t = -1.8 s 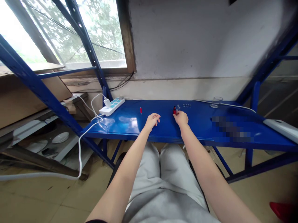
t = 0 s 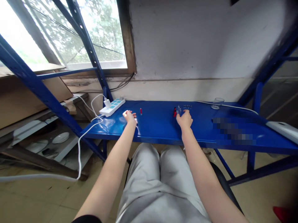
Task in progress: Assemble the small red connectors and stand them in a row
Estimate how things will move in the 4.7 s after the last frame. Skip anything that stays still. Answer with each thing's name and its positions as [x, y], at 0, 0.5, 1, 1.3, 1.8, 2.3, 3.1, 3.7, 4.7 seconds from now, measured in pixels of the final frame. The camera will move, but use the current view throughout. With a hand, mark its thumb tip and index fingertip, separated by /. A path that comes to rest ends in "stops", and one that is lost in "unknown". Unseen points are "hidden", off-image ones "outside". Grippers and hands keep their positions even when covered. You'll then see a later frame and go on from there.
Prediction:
small red connector: [141, 111] [141, 111] [146, 112] [150, 113] [156, 115] [157, 116] [159, 115] [158, 116] [159, 118]
left hand: [129, 111]/[128, 110] [141, 108]/[139, 104] [142, 112]/[143, 110] [143, 110]/[143, 112] [154, 110]/[156, 113] [156, 112]/[156, 115] [158, 114]/[157, 115] [158, 114]/[157, 115] [160, 115]/[158, 117]
right hand: [179, 114]/[184, 111] [171, 112]/[171, 109] [166, 114]/[165, 112] [166, 115]/[165, 113] [164, 115]/[163, 117] [162, 116]/[161, 118] [164, 116]/[161, 115] [162, 117]/[159, 115] [162, 118]/[159, 118]

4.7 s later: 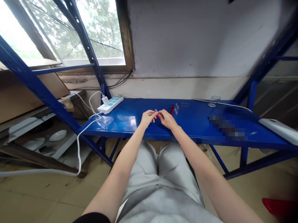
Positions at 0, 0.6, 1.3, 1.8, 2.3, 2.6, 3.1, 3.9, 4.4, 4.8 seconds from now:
small red connector: [157, 115] [157, 115] [172, 115] [173, 113] [174, 112] [173, 112] [173, 112] [173, 112] [172, 112] [163, 114]
left hand: [158, 112]/[156, 114] [157, 111]/[157, 113] [151, 112]/[152, 113] [151, 113]/[152, 113] [151, 113]/[152, 113] [151, 113]/[153, 113] [151, 113]/[153, 114] [172, 117]/[174, 109] [171, 114]/[173, 113] [161, 113]/[162, 112]
right hand: [159, 115]/[157, 115] [158, 117]/[157, 117] [169, 116]/[170, 117] [173, 115]/[174, 117] [173, 115]/[174, 116] [174, 115]/[176, 117] [175, 115]/[177, 116] [177, 116]/[178, 116] stops

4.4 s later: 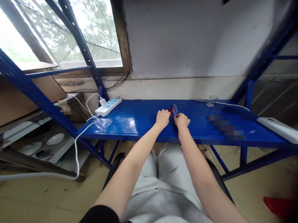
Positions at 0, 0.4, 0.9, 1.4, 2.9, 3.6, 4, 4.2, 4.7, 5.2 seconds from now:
small red connector: [170, 113] [161, 115] [157, 113] [155, 113] [157, 115] [155, 114] [153, 114] [150, 112] [141, 110] [140, 110]
clear plastic sleeve: hidden [175, 114] [164, 109] [158, 111] [159, 116] hidden hidden hidden hidden hidden
left hand: [169, 115]/[171, 114] [159, 115]/[160, 114] [154, 114]/[154, 112] [153, 113]/[153, 112] [156, 115]/[157, 113] [157, 116]/[156, 116] [156, 115]/[155, 116] [154, 113]/[154, 114] [142, 113]/[142, 114] [141, 113]/[140, 114]
right hand: [175, 116]/[176, 117] [176, 117]/[176, 117] [165, 113]/[165, 112] [160, 115]/[161, 114] [160, 117]/[160, 116] [158, 117]/[157, 115] stops

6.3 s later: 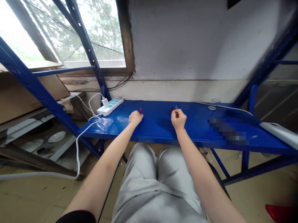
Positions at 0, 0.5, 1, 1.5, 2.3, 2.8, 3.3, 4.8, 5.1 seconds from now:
small red connector: [173, 114] [173, 114] [170, 115] [168, 116] [163, 115] [162, 115] [165, 114] [162, 114] [149, 110]
clear plastic sleeve: hidden hidden hidden [177, 115] [170, 114] [166, 117] [167, 118] [164, 116] [150, 113]
left hand: [142, 115]/[140, 116] [169, 120]/[171, 112] [171, 117]/[174, 113] [167, 116]/[166, 116] [161, 116]/[161, 116] [159, 114]/[160, 113] [161, 117]/[164, 111] [161, 110]/[161, 111] [149, 107]/[148, 107]
right hand: [174, 111]/[172, 114] [180, 117]/[182, 115] [177, 118]/[178, 116] [177, 117]/[177, 116] [171, 118]/[172, 118] [169, 119]/[169, 120] [168, 119]/[169, 120] [164, 117]/[164, 117] [165, 118]/[164, 118]

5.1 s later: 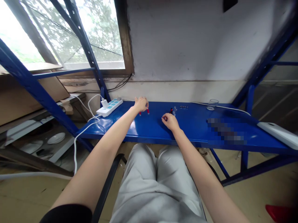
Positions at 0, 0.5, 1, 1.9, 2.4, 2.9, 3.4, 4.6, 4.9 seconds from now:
clear plastic sleeve: hidden hidden hidden hidden hidden hidden [173, 115] [167, 110] [163, 114]
left hand: [148, 108]/[147, 108] [142, 109]/[143, 110] [142, 109]/[143, 110] [152, 108]/[154, 106] [169, 117]/[173, 108] [170, 114]/[172, 112] [161, 115]/[160, 114] [155, 116]/[154, 116] [155, 116]/[154, 116]
right hand: [163, 118]/[163, 119] [163, 119]/[163, 120] [163, 119]/[163, 120] [177, 115]/[176, 115] [178, 118]/[176, 116] [175, 119]/[173, 117] [173, 118]/[172, 115] [167, 114]/[166, 114] [167, 113]/[166, 113]

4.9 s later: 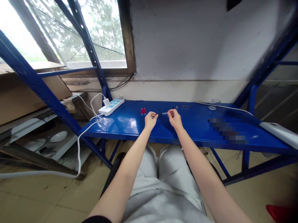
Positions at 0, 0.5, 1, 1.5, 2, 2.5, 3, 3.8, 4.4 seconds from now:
small black connector: [157, 115] [159, 115] [161, 113] [159, 112] [163, 113] [163, 114] [163, 116] [162, 117] [158, 107]
clear plastic sleeve: [165, 113] [165, 113] [166, 112] [165, 112] [167, 113] [166, 114] [166, 116] [165, 117] [159, 110]
left hand: [157, 115]/[156, 115] [156, 115]/[155, 115] [158, 115]/[157, 115] [157, 113]/[156, 112] [162, 117]/[160, 111] [160, 115]/[160, 113] [161, 116]/[161, 115] [161, 117]/[160, 116] [157, 106]/[158, 106]
right hand: [169, 113]/[168, 112] [170, 112]/[169, 113] [171, 110]/[171, 112] [169, 111]/[170, 113] [169, 111]/[170, 113] [168, 112]/[169, 114] [168, 114]/[166, 113] [166, 119]/[165, 114] [168, 117]/[167, 111]

